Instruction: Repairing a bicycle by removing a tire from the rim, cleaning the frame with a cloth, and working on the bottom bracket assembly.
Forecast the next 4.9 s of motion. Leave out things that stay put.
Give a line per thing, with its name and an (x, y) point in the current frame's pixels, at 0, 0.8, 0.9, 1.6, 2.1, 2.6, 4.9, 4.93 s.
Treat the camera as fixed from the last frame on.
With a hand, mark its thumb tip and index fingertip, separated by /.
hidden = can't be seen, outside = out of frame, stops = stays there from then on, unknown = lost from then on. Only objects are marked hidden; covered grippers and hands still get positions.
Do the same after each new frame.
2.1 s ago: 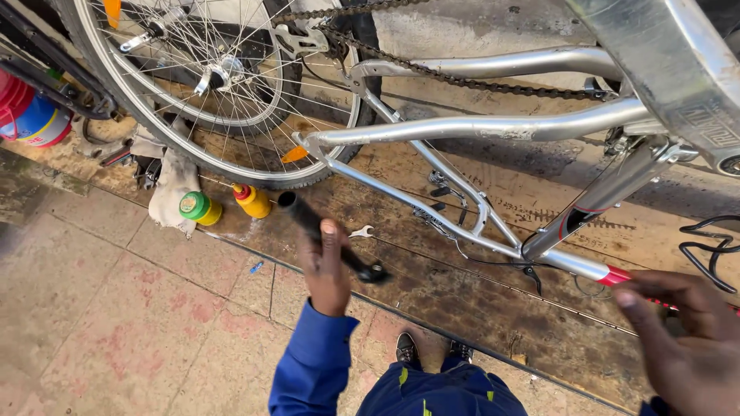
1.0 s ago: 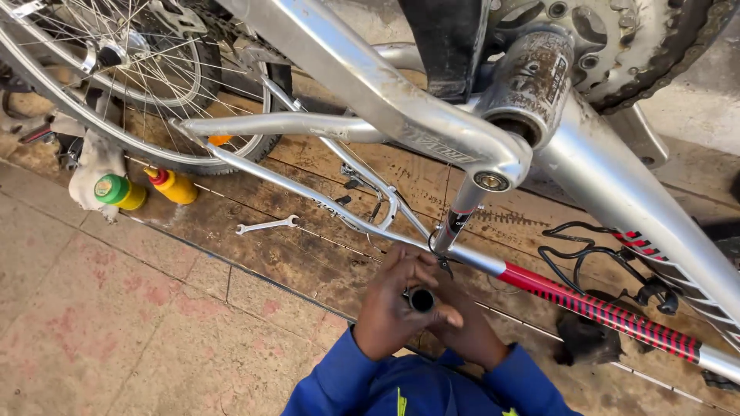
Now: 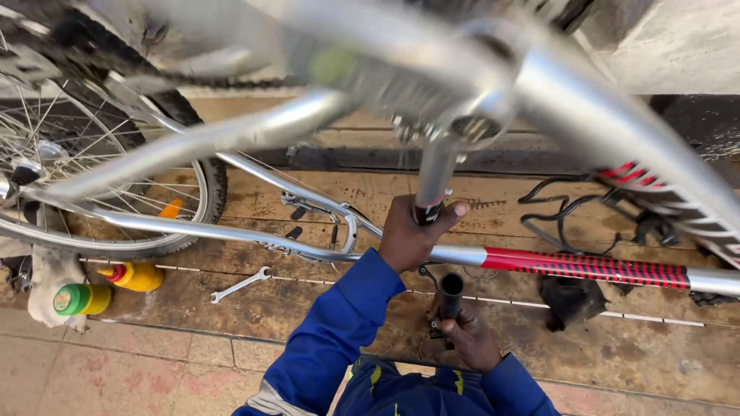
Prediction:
black seat post: (449, 303) (428, 328) (433, 324) (427, 297) (384, 312) hidden (427, 268) (429, 266)
silver and red bicycle frame: (429, 208) (580, 95) (581, 80) (657, 36) (651, 41) (715, 58) (696, 120) (692, 120)
left hand: (465, 209)/(439, 227) (650, 115)/(567, 148) (649, 104)/(577, 137) outside/(700, 19) outside/(666, 54) outside/(713, 68) (443, 270)/(428, 266) (444, 268)/(433, 256)
right hand: (444, 321)/(432, 323) (431, 345)/(433, 360) (433, 343)/(434, 364) (422, 299)/(412, 324) (389, 283)/(400, 301) (364, 269)/(371, 282) outside outside

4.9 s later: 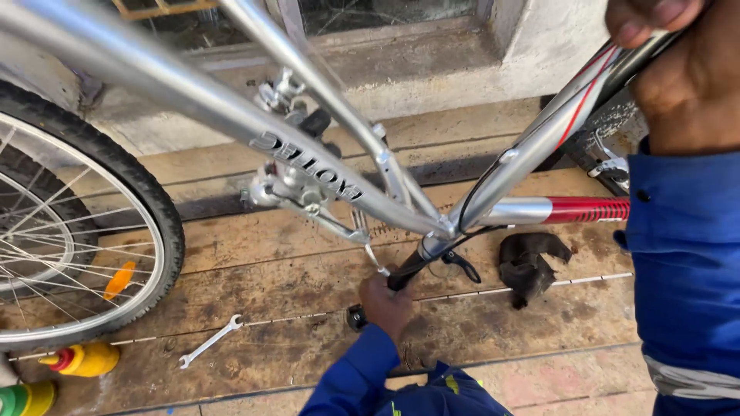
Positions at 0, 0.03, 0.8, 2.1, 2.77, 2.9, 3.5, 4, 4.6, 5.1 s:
silver and red bicycle frame: (572, 110) (569, 110) (477, 166) (467, 181) (473, 178) (473, 178) (478, 177) (477, 181) (411, 253) (402, 264)
left hand: (413, 277)/(399, 277) (414, 275)/(401, 266) (416, 273)/(413, 261) (422, 276)/(424, 273) (428, 266)/(423, 272) (430, 267)/(424, 270) (425, 259)/(426, 266) (423, 261)/(425, 270) (408, 297)/(403, 287) (403, 300)/(399, 296)
right hand: outside/(693, 1) outside/(693, 1) (497, 36)/(513, 93) (472, 176)/(496, 140) (417, 300)/(425, 308) (419, 309)/(422, 311) (417, 309)/(437, 243) (415, 316)/(431, 243) (403, 323)/(411, 272) (406, 299)/(408, 270)

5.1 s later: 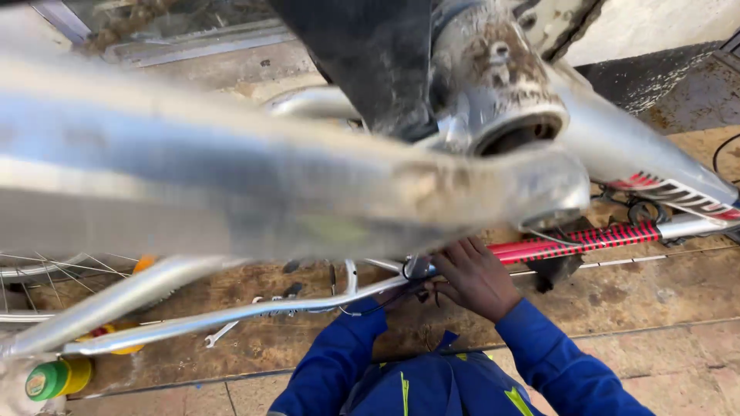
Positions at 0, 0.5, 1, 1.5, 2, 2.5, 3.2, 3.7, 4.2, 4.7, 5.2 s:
black seat post: hidden (408, 290) (409, 298) (411, 301) (413, 305) (418, 318) (418, 318) (418, 318) (412, 316) (416, 297) (414, 306)
silver and red bicycle frame: (423, 248) (434, 223) (438, 234) (432, 237) (433, 233) (428, 236) (426, 232) (429, 233) (432, 225) (436, 228) (439, 234)
left hand: (424, 285)/(420, 281) (411, 290)/(400, 285) (418, 308)/(398, 292) (413, 310)/(408, 281) (408, 314)/(405, 305) (419, 321)/(406, 310) (419, 289)/(399, 260) (418, 286)/(398, 258) (416, 333)/(409, 328) (420, 318)/(403, 284) (427, 318)/(408, 283)
right hand: (429, 285)/(431, 255) (425, 278)/(434, 259) (419, 282)/(435, 267) (430, 295)/(441, 277) (437, 299)/(442, 279) (439, 307)/(433, 274) (434, 335)/(431, 273) (413, 326)/(434, 270) (428, 331)/(433, 275) (423, 329)/(432, 274) (421, 331)/(434, 276)

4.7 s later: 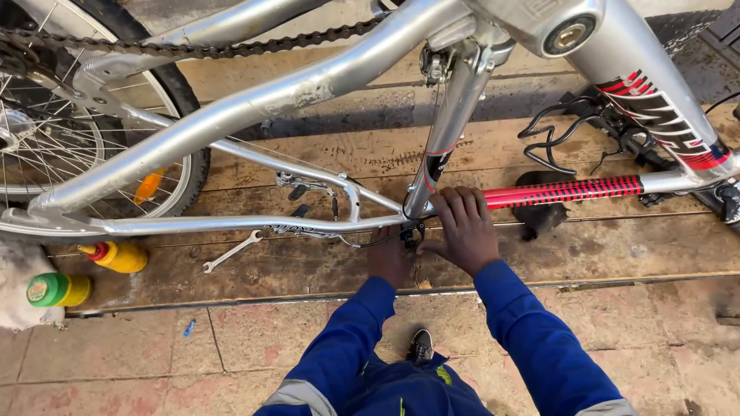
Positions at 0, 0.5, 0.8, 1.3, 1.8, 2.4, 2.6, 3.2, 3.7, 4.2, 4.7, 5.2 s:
silver and red bicycle frame: (435, 165) (437, 170) (437, 167) (433, 174) (434, 174) (433, 175) (433, 172) (431, 181) (432, 183) (439, 173) (442, 157) (445, 149)
left hand: (412, 252)/(399, 218) (419, 249)/(404, 216) (420, 247)/(403, 218) (417, 241)/(403, 226) (418, 239)/(407, 229) (396, 249)/(393, 224) (393, 243)/(393, 224) (400, 228)/(403, 213) (412, 233)/(412, 221) (417, 249)/(398, 216) (402, 255)/(387, 228) (396, 246)/(386, 220)
right hand: (416, 252)/(430, 195) (414, 252)/(431, 197) (415, 250)/(431, 196) (412, 248)/(429, 196) (417, 248)/(433, 198) (419, 242)/(433, 195) (422, 241)/(432, 193) (421, 236)/(439, 195) (422, 238)/(437, 193) (430, 238)/(437, 194) (438, 232)/(438, 192) (419, 223)/(438, 192)

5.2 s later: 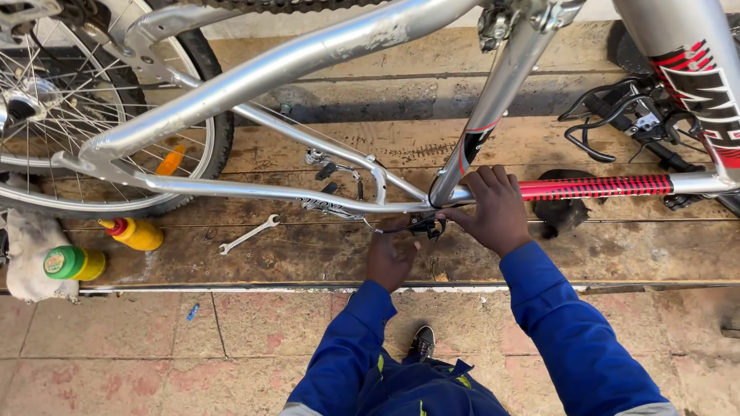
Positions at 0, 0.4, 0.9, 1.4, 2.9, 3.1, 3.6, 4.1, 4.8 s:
silver and red bicycle frame: (473, 142) (479, 147) (471, 141) (467, 150) (450, 155) (433, 149) (435, 155) (437, 163) (443, 171)
left hand: (415, 238)/(406, 212) (366, 215)/(344, 188) (376, 216)/(337, 213) (472, 176)/(443, 161) (489, 128)/(473, 163) (467, 123)/(448, 160) (476, 127)/(459, 163) (485, 140)/(468, 165) (475, 238)/(445, 238)
right hand: (441, 216)/(463, 185) (438, 212)/(465, 187) (444, 214)/(463, 181) (455, 218)/(470, 178) (725, 268)/outside (713, 273)/(736, 283) (708, 285)/(734, 294) (701, 284)/(728, 298) (680, 273)/(717, 267)

